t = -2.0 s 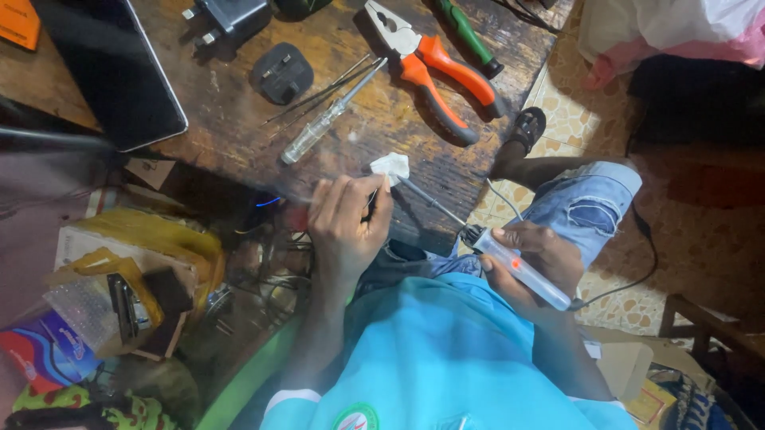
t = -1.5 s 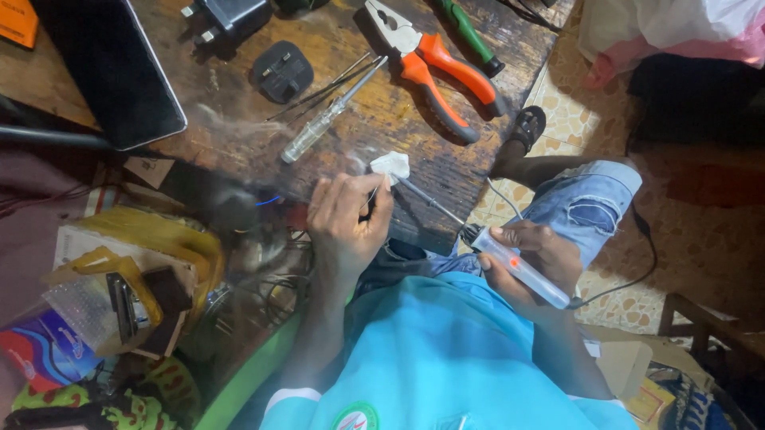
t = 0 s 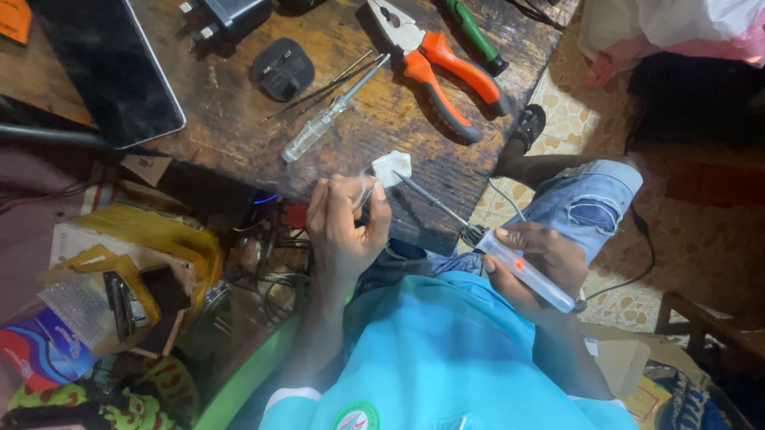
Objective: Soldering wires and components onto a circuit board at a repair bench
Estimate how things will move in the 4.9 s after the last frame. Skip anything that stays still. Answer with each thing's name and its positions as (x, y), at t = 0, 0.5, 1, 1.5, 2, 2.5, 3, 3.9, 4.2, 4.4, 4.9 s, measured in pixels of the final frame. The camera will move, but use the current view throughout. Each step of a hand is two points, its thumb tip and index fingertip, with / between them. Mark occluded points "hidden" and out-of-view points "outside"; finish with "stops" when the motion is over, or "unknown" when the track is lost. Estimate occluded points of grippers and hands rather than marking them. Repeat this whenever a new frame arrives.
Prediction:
soldering iron with translucent handle: (494, 245) (494, 246) (506, 250) outside outside outside outside outside outside outside hidden
left hand: (375, 184)/(373, 186) (376, 185)/(375, 182) (375, 185)/(374, 182) (357, 207)/(354, 193) (355, 221)/(349, 216) (363, 222)/(360, 215) (368, 197)/(361, 196) (123, 26)/outside (159, 43)/outside (137, 27)/outside (388, 214)/(364, 176)
right hand: (480, 254)/(497, 237) (486, 256)/(499, 239) (508, 258)/(527, 234) outside outside outside (468, 188)/(495, 131) (590, 243)/(590, 227) (509, 275)/(501, 253) (477, 287)/(472, 266) (420, 225)/(411, 175)

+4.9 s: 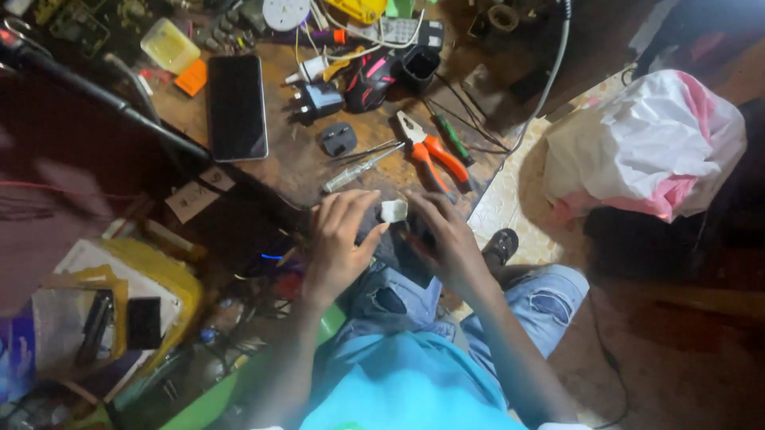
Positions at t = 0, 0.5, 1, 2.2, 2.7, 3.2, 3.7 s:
small white plastic piece: (393, 210) (395, 212) (401, 221) (417, 268) (419, 274) (422, 278) (421, 270)
left hand: (386, 222)/(377, 192) (387, 210)/(386, 201) (390, 213)/(393, 217) (402, 262)/(417, 269) (404, 269)/(422, 274) (402, 266)/(426, 281) (416, 272)/(424, 267)
right hand: (406, 236)/(406, 194) (398, 224)/(394, 197) (405, 230)/(402, 204) (437, 270)/(420, 249) (444, 269)/(423, 261) (449, 276)/(432, 260) (453, 276)/(450, 266)

